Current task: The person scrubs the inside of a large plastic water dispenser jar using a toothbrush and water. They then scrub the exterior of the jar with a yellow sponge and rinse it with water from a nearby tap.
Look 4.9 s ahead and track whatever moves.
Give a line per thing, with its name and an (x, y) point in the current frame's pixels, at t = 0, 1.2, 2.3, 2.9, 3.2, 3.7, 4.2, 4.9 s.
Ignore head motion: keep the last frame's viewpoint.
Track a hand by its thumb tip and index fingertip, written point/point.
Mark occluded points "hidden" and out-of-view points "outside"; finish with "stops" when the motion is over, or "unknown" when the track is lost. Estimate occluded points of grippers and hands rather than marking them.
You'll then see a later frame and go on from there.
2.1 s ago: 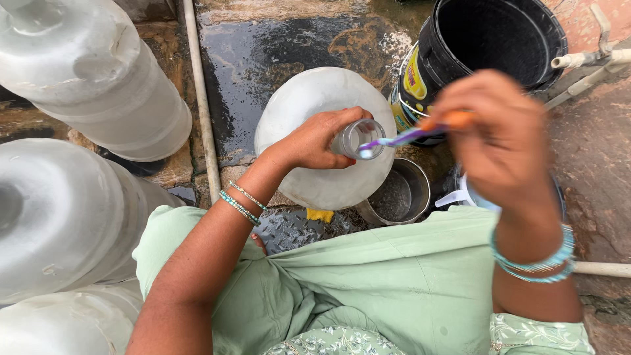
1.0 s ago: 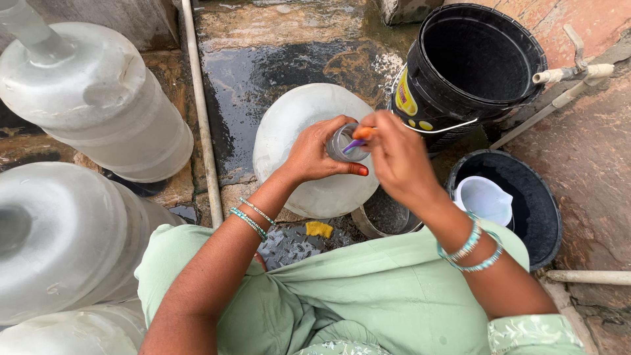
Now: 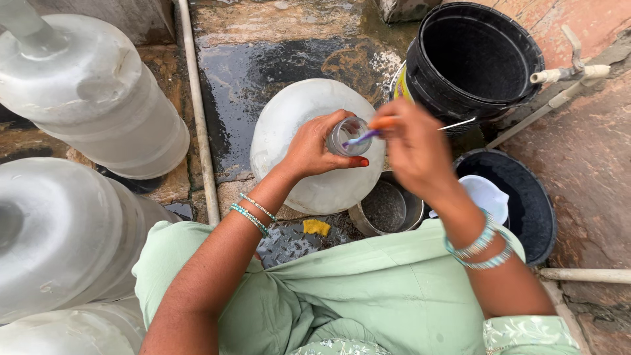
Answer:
purple and teal toothbrush: (369, 135) (382, 141) (387, 145) (396, 146) (361, 146) (363, 145) (357, 144) (362, 117)
left hand: (365, 167)/(354, 127) (347, 173)/(361, 129) (342, 165)/(355, 130) (344, 167)/(352, 122) (347, 175)/(360, 132) (348, 168)/(356, 129) (341, 170)/(354, 133) (337, 162)/(351, 126)
right hand: (387, 122)/(378, 120) (407, 126)/(393, 126) (454, 142)/(435, 151) (481, 159)/(456, 161) (369, 126)/(369, 137) (354, 134)/(360, 136) (362, 122)/(366, 130) (378, 101)/(370, 106)

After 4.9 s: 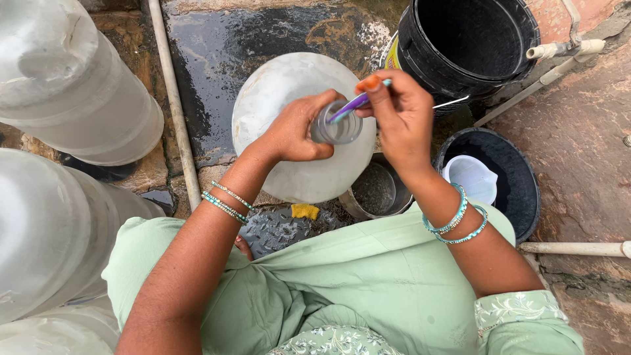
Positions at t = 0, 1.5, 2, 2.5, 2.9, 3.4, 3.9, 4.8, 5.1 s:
large translucent plastic water jar: (304, 128) hidden hidden (236, 114) (229, 119) (222, 113) (234, 134) (230, 112) (232, 108)
purple and teal toothbrush: (357, 102) (372, 188) stops
yellow sponge: (305, 211) (305, 211) (306, 184) (258, 78) (250, 74) (199, 138) (205, 52) (254, 160) (259, 139)
right hand: (371, 83)/(361, 88) (303, 211)/(306, 200) (310, 177)/(316, 173) (290, 103)/(288, 98) (275, 111)/(264, 85) (238, 196)/(235, 143) (235, 50)/(231, 58) (257, 200)/(276, 156) (256, 192)/(277, 148)

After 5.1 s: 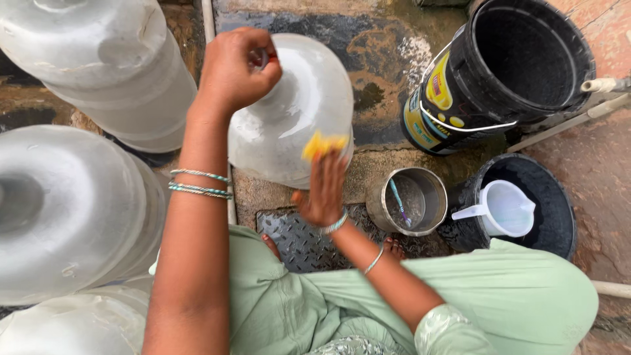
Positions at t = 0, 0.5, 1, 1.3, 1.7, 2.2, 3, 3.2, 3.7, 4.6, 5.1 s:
large translucent plastic water jar: (289, 111) (283, 115) (289, 127) (284, 116) (284, 126) (280, 123) (278, 119) (273, 120) (282, 123) (274, 117) (271, 116)
yellow sponge: (324, 146) (335, 115) (316, 63) (321, 140) (351, 130) (337, 113) (360, 139) (352, 130) (326, 100) (329, 115) (301, 115)
left hand: (274, 62)/(272, 59) (249, 64)/(235, 60) (247, 82)/(237, 76) (234, 72)/(225, 68) (230, 83)/(219, 75) (208, 87)/(194, 81) (202, 82)/(188, 78) (200, 76)/(185, 72) (203, 81)/(189, 74) (187, 76)/(175, 72) (180, 77)/(170, 71)
right hand: (298, 196)/(324, 154) (331, 162)/(337, 114) (359, 65)/(314, 61) (298, 185)/(325, 132) (363, 129)/(346, 121) (344, 135)/(337, 116) (374, 139)/(353, 137) (376, 148)/(337, 160) (336, 124)/(325, 101) (327, 144)/(334, 119) (306, 161)/(309, 125)

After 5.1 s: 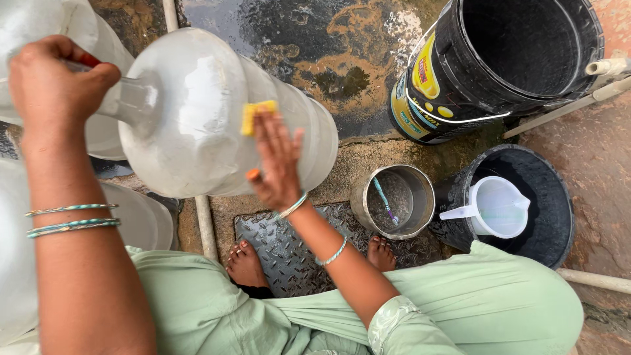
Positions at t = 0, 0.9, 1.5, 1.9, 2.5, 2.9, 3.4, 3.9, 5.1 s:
yellow sponge: (258, 116) (346, 135) (296, 104) (331, 130) (314, 112) (233, 116) (266, 109) (293, 104) (318, 121)
left hand: (102, 77)/(88, 70) (92, 76)/(80, 71) (128, 84)/(86, 71) (121, 79)/(84, 73) (118, 76)/(83, 71) (118, 77)/(84, 72) (121, 79)/(87, 76) (103, 79)/(78, 85) (140, 67)/(112, 56)
right hand: (264, 171)/(272, 126) (351, 143)/(334, 138) (298, 138)/(302, 109) (317, 149)/(328, 127) (317, 133)/(319, 110) (239, 188)/(246, 130) (365, 168)/(324, 164) (303, 139)/(301, 107) (317, 150)/(323, 122)

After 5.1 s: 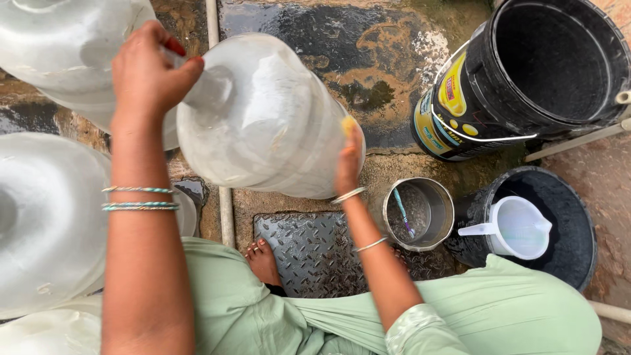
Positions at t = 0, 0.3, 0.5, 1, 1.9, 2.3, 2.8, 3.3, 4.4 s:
large translucent plastic water jar: (270, 118) (260, 113) (251, 122) (258, 124) (271, 115) (274, 114) (269, 107) (269, 105) (276, 112)
yellow sponge: (349, 126) (278, 106) (244, 40) (267, 77) (302, 133) (368, 146) (356, 136) (295, 140) (305, 125)
left hand: (196, 66)/(174, 54) (199, 68)/(175, 52) (207, 66)/(182, 48) (209, 59)/(187, 43) (212, 66)/(193, 52) (194, 69)/(177, 58) (174, 71)/(155, 67) (170, 73)/(156, 65) (166, 69)/(147, 68)
right hand: (348, 154)/(352, 128) (257, 154)/(267, 96) (242, 64)/(247, 38) (153, 179)/(155, 125) (279, 188)/(303, 140) (381, 147)/(367, 134) (340, 155)/(355, 135) (294, 183)/(304, 143) (307, 177)/(315, 129)

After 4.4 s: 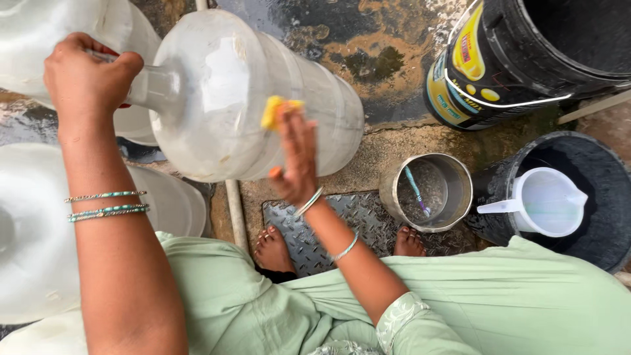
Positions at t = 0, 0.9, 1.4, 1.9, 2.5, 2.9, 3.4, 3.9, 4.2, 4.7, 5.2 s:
large translucent plastic water jar: (253, 99) (247, 100) (244, 106) (240, 109) (236, 103) (227, 111) (221, 115) (231, 103) (239, 99) (240, 100) (243, 96)
yellow sponge: (279, 111) (368, 132) (361, 122) (342, 108) (224, 158) (227, 51) (213, 13) (202, 158) (322, 104) (257, 116) (335, 110)
left hand: (125, 58)/(105, 59) (122, 67)/(108, 61) (149, 60)/(114, 46) (153, 59)/(122, 41) (146, 51)/(120, 42) (154, 51)/(132, 42) (180, 49)/(155, 37) (182, 40)/(160, 33) (168, 45)/(148, 36) (142, 58)/(126, 50) (132, 57)/(117, 53)
right hand: (283, 169)/(293, 116) (371, 136)/(360, 127) (373, 127)/(368, 118) (332, 117)/(339, 101) (212, 212)/(224, 145) (218, 100)/(229, 60) (222, 10)/(212, 11) (183, 217)/(183, 165) (313, 141)/(326, 109) (266, 182)/(270, 120) (330, 126)/(335, 104)

